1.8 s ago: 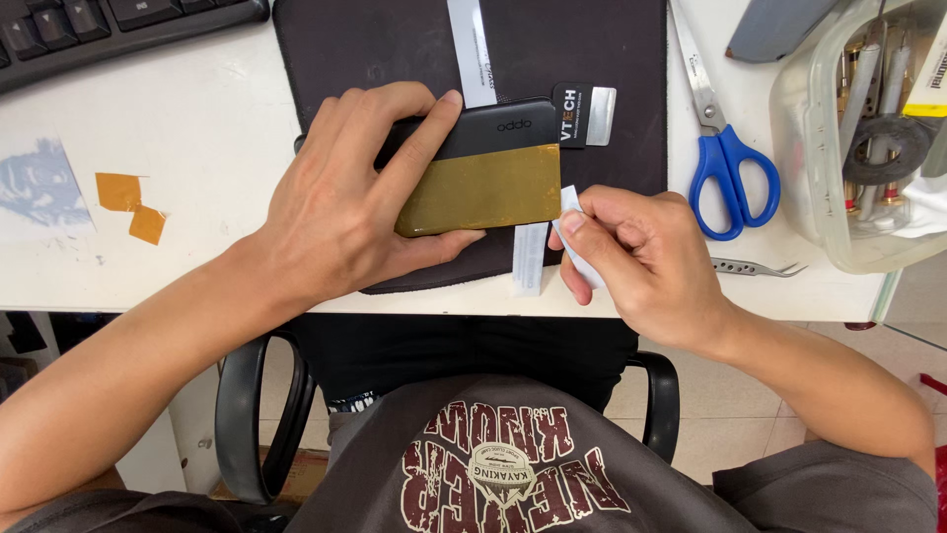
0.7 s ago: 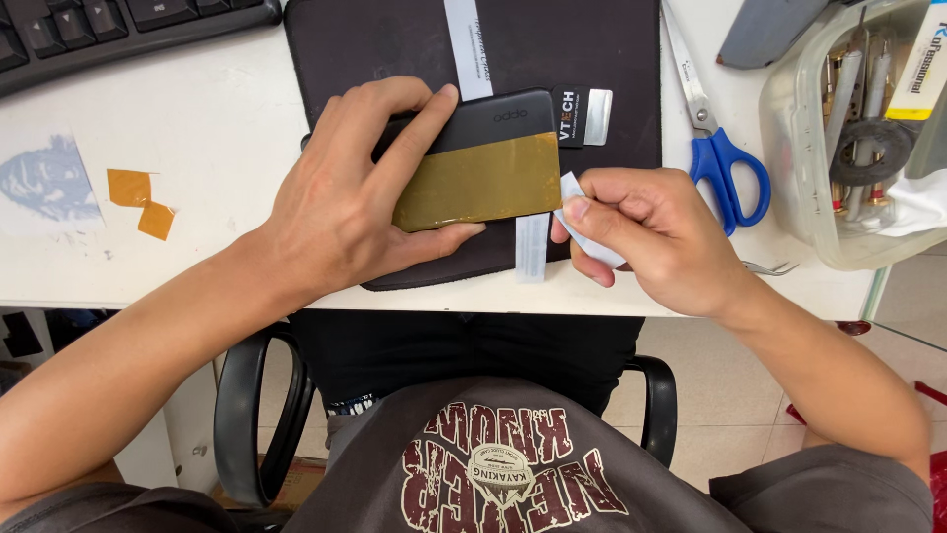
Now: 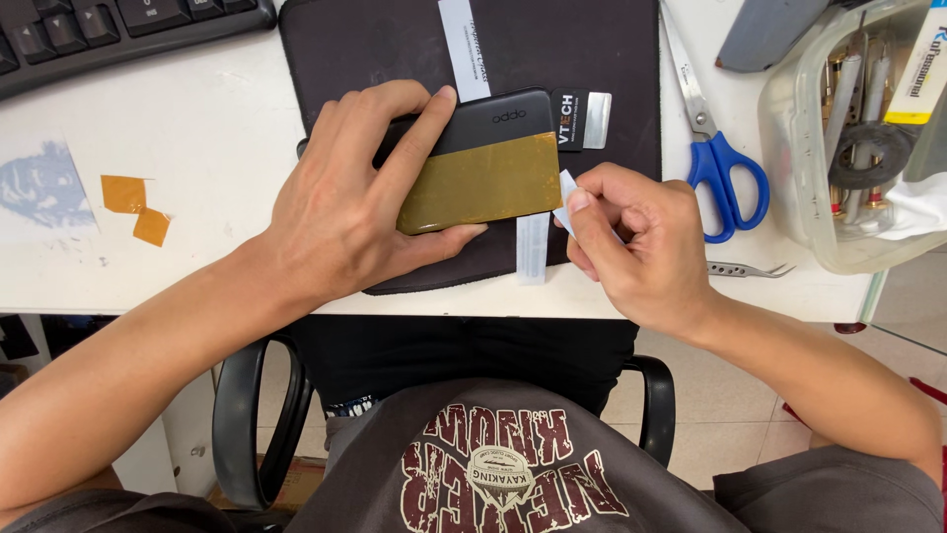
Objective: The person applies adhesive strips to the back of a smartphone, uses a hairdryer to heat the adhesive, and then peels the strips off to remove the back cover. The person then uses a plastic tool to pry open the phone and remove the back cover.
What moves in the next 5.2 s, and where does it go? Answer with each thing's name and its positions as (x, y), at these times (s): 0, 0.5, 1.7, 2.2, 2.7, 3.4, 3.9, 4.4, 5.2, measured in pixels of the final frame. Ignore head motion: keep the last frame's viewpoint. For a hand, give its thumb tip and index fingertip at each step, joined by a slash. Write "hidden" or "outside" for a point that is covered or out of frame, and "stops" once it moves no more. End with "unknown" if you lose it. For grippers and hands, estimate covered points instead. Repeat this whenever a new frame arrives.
black smartphone with yellow tape: (436, 164) (434, 163) (431, 157) (445, 205) (445, 215) (447, 217) (446, 216) (444, 176) (424, 124)
white plastic strip: (567, 204) (569, 217) (568, 205) (595, 187) (621, 181) (589, 155) (584, 161) (635, 165) (564, 231)
white plastic strip with printed text: (465, 49) (461, 48) (452, 38) (503, 100) (511, 115) (521, 124) (523, 122) (592, 120) (552, 174)
white plastic strip: (531, 249) (528, 247) (530, 237) (513, 297) (504, 309) (498, 312) (493, 308) (479, 323) (372, 249)
left hand: (466, 225)/(447, 100) (463, 216)/(442, 95) (467, 210)/(437, 88) (461, 260)/(471, 143) (462, 276)/(482, 160) (472, 258)/(481, 169) (469, 253)/(480, 169) (361, 175)/(177, 6) (450, 136)/(406, 63)
right hand: (574, 196)/(567, 223) (567, 197)/(561, 227) (566, 184)/(557, 214) (580, 176)/(582, 203) (583, 188)/(590, 188) (550, 183)/(549, 179) (568, 220)/(578, 97) (579, 229)/(582, 124) (552, 230)/(550, 230)

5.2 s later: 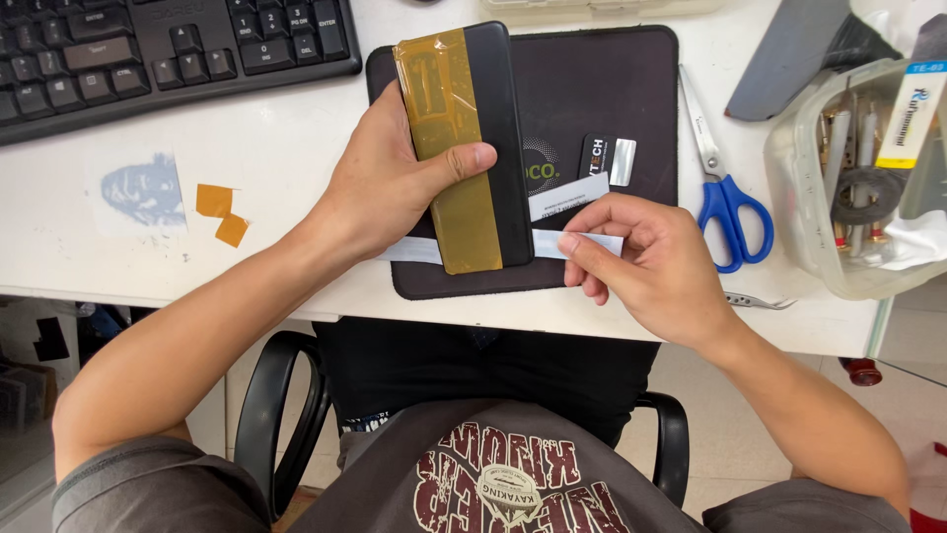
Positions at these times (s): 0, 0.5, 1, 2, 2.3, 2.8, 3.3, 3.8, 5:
black smartphone with yellow tape: (465, 148) (461, 153) (468, 161) (461, 165) (465, 166) (469, 167) (468, 156) (469, 160) (471, 174)
white plastic strip: (579, 246) (579, 243) (562, 261) (563, 270) (561, 267) (558, 271) (565, 254) (564, 266) (559, 280)
white plastic strip with printed text: (570, 195) (567, 191) (564, 216) (569, 218) (571, 215) (572, 207) (580, 193) stops
left hand: (487, 157)/(454, 100) (490, 160)/(452, 90) (497, 175)/(468, 94) (503, 174)/(452, 48) (505, 172)/(459, 53) (506, 176)/(458, 62) (501, 154)/(440, 52) (507, 169)/(450, 59) (509, 179)/(464, 64)
right hand: (568, 244)/(566, 246) (574, 237)/(568, 243) (585, 216)/(618, 169) (537, 226)/(538, 223) (534, 217)/(534, 220) (533, 210)/(533, 218) (541, 189)/(540, 199) stops

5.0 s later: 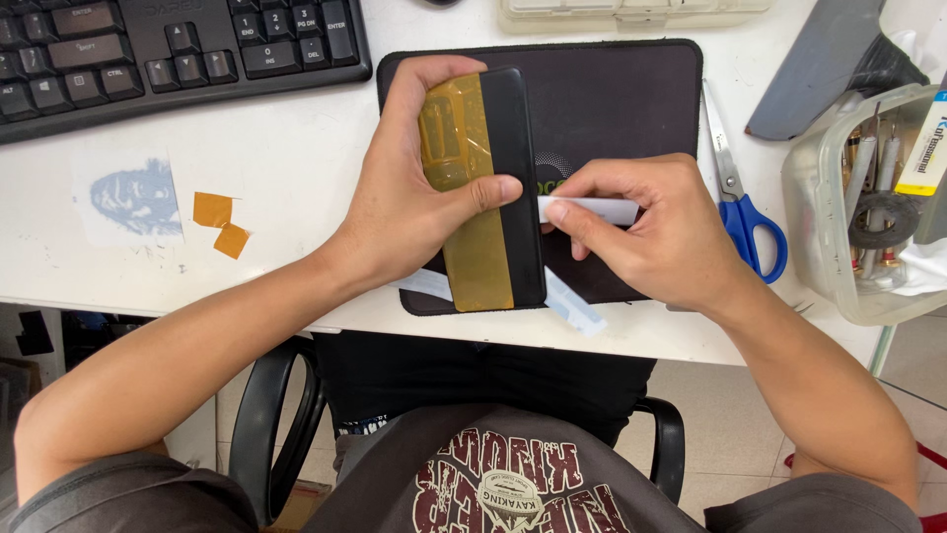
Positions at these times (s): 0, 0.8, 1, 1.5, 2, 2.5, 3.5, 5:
black smartphone with yellow tape: (482, 191) (489, 200) (490, 205) (489, 199) (489, 205) (489, 208) (491, 212) (495, 228)
white plastic strip: (573, 303) (563, 319) (558, 327) (575, 317) (565, 324) (556, 334) (564, 339) (555, 347)
white plastic strip with printed text: (590, 210) (591, 209) (590, 206) (594, 201) (592, 198) (595, 192) stops
left hand: (521, 196)/(478, 74) (526, 208)/(497, 88) (524, 212)/(502, 92) (524, 201)/(492, 85) (525, 211)/(500, 94) (524, 211)/(505, 97) (523, 214)/(503, 104) (530, 228)/(520, 123)
right hand: (551, 209)/(549, 218) (548, 207)/(549, 228) (548, 207)/(547, 227) (554, 188)/(551, 213) (550, 187)/(547, 211) (551, 184)/(550, 209) (557, 180)/(555, 204) (561, 179)/(556, 200)

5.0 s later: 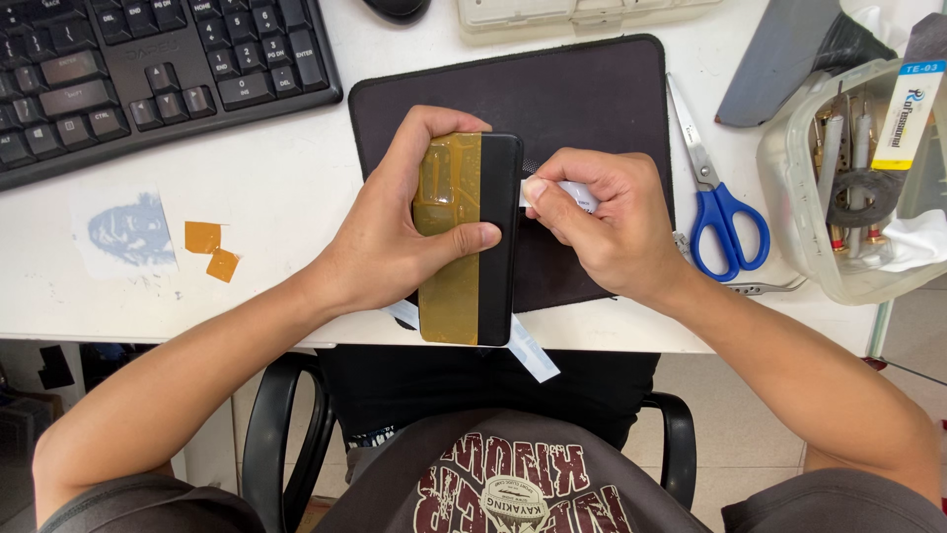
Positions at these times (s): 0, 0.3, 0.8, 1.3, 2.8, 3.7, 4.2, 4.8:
black smartphone with yellow tape: (468, 238) (469, 236) (468, 241) (461, 237) outside (445, 326) (478, 274) (470, 258)
white plastic strip: (533, 351) (532, 347) (529, 354) (538, 396) outside (414, 506) (408, 427) hidden
white plastic strip with printed text: (571, 195) (571, 191) (572, 182) (564, 163) (431, 446) (538, 349) (552, 315) (555, 320)
white plastic strip: (402, 312) (404, 311) (402, 315) (387, 313) outside (349, 364) (367, 213) (369, 207)
white and pink Panasonic hairdryer: hidden hidden hidden hidden hidden (617, 429) (727, 202) (682, 163)
left hand: (502, 236)/(482, 136) (499, 237)/(479, 140) (500, 239)/(481, 139) (494, 234)/(472, 117) (355, 503)/(347, 423) (504, 338)/(517, 241) (477, 308)/(547, 210) (416, 306)/(445, 236)
right hand: (531, 187)/(529, 207) (531, 184)/(532, 208) (534, 173)/(533, 204) (611, 134)/(594, 126) (473, 205)/(485, 206) outside/(697, 490) (805, 347)/(800, 330) (788, 292)/(784, 289)

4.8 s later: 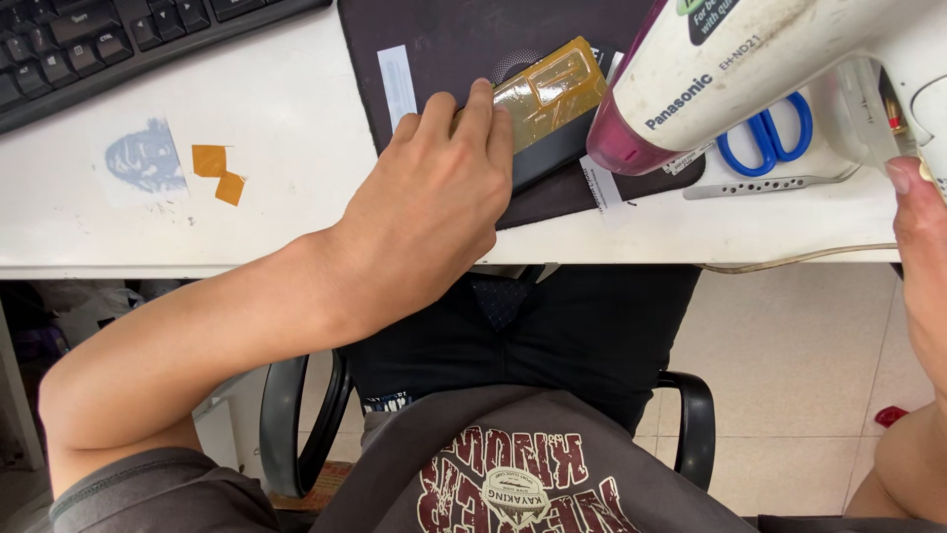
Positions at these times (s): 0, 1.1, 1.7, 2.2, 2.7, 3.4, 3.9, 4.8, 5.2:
black smartphone with yellow tape: (511, 133) (506, 118) (513, 126) (515, 140) (513, 143) (526, 135) (520, 133) (503, 151) (503, 151)
white plastic strip: hidden hidden (431, 276) (431, 276) (431, 276) (431, 276) (426, 285) (279, 247) (274, 242)
white and pink Panasonic hairdryer: (755, 59) (733, 62) (750, 56) (756, 55) (759, 58) (768, 63) (765, 60) (761, 60) (760, 51)
left hand: (455, 197)/(481, 105) (479, 152)/(506, 102) (521, 180)/(502, 107) (460, 241)/(411, 137) (464, 231)/(414, 141) (465, 232)/(413, 136) (469, 226)/(433, 148) (333, 277)/(279, 199) (373, 288)/(319, 204)
right hand: (902, 191)/(895, 194) (843, 186)/(851, 154) (855, 187)/outside (858, 200)/(850, 183) (856, 199)/(853, 186) (858, 211)/(852, 192) (853, 209)/(850, 191) (869, 217)/(858, 187) (867, 212)/(849, 183)

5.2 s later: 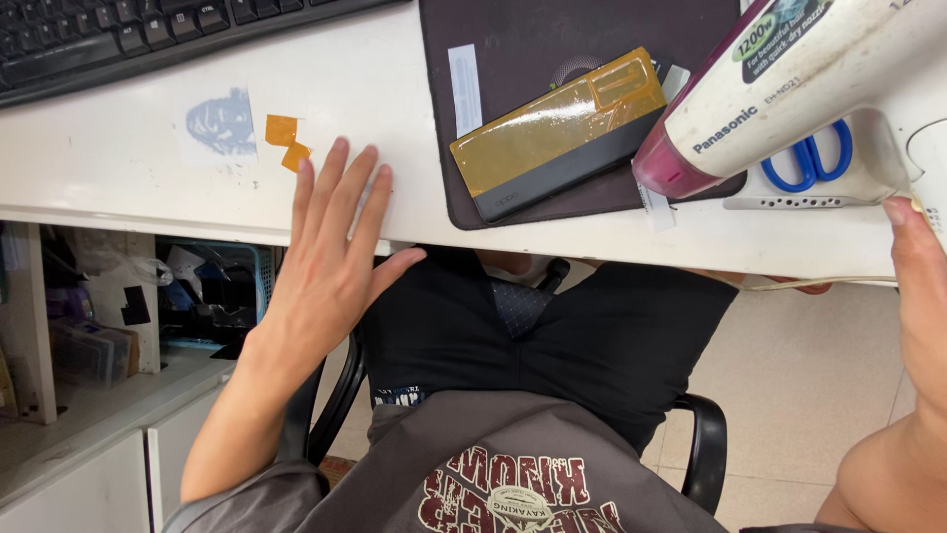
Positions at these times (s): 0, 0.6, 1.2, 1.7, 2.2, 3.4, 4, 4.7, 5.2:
white and pink Panasonic hairdryer: (806, 71) (813, 86) (824, 75) (819, 75) (846, 57) outside (889, 53) (876, 56) (902, 28)
double-edge razor blade: hidden hidden hidden hidden (719, 175) hidden (346, 72) stops
left hand: (420, 258)/(383, 171) (506, 227)/(496, 144) (496, 218)/(447, 118) (480, 204)/(437, 114) (488, 211)/(453, 100) (722, 193)/(719, 181) (315, 60)/(330, 48) (596, 185)/(629, 111) (586, 225)/(620, 115)
right hand: (903, 229)/(886, 202) (889, 229)/(889, 212) (900, 219)/(898, 205) (896, 219)/(895, 206) (918, 215)/(925, 199) outside outside outside outside

